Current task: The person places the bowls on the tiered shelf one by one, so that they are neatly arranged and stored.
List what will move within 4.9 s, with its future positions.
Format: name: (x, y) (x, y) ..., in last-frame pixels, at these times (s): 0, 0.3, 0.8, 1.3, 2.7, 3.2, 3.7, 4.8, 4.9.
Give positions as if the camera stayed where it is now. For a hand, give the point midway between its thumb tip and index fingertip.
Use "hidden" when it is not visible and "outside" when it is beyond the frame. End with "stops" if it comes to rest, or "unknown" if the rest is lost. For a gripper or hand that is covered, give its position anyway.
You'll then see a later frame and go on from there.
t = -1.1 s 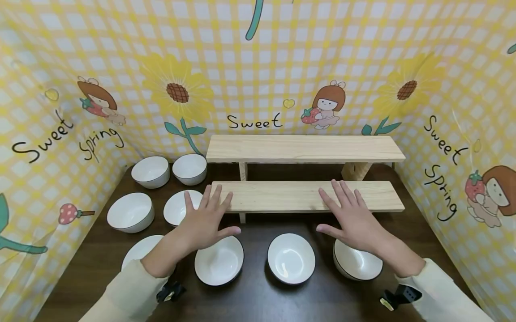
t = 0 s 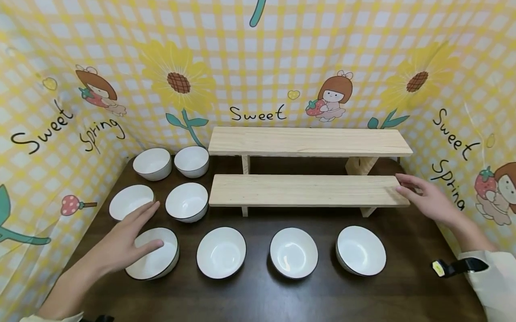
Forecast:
white bowl with dark rim: (153, 254) (153, 254) (153, 254) (157, 252) (161, 248) (161, 234) (173, 211) (245, 173) (252, 170)
left hand: (156, 220) (151, 229) (156, 244) (155, 249) (156, 244) (157, 233) (169, 211) (237, 171) (244, 168)

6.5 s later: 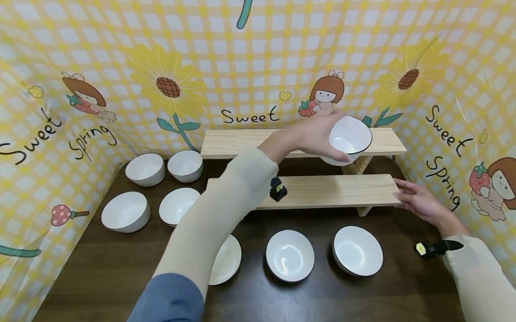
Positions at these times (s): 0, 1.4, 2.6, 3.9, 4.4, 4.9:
white bowl with dark rim: (347, 140) (366, 138) (369, 134) stops
left hand: (340, 138) (360, 137) (357, 133) (361, 122) (354, 124) (341, 139)

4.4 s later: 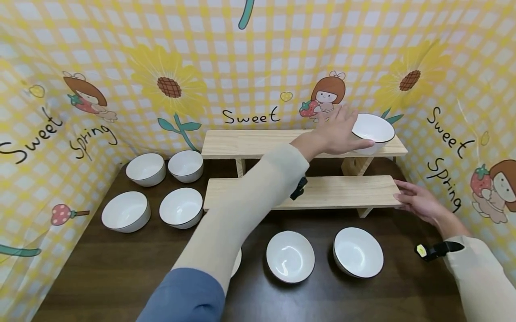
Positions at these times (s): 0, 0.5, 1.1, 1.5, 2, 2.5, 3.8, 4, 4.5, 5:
white bowl with dark rim: (236, 260) (236, 260) (236, 260) (236, 260) (236, 260) (236, 260) (215, 261) stops
left hand: (355, 125) (342, 140) (306, 169) (274, 182) (234, 203) (207, 234) (208, 259) (208, 258) (212, 256) (213, 257)

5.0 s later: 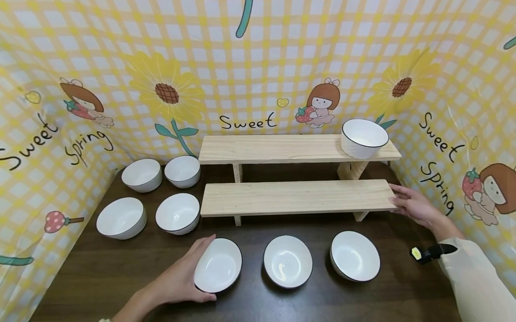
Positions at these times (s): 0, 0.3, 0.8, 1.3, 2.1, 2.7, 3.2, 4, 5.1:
white bowl with dark rim: (218, 266) (215, 263) (210, 251) (213, 234) (220, 216) (237, 190) (251, 168) (279, 148) (311, 137)
left hand: (211, 263) (209, 260) (202, 249) (204, 232) (212, 214) (227, 187) (240, 166) (271, 146) (303, 137)

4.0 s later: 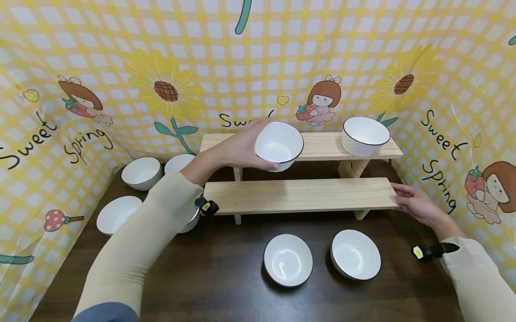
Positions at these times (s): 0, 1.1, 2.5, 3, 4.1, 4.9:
white bowl with dark rim: (279, 147) (312, 135) (321, 135) stops
left hand: (271, 145) (303, 135) (312, 129) (314, 124) (320, 143) (296, 184)

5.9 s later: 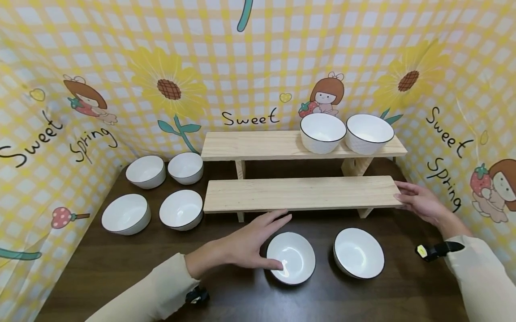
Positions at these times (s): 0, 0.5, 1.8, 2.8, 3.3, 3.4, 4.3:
white bowl with dark rim: (291, 259) (291, 259) (293, 259) (287, 238) (280, 211) (277, 205) (277, 155)
left hand: (280, 239) (278, 258) (285, 256) (278, 236) (271, 208) (269, 202) (268, 151)

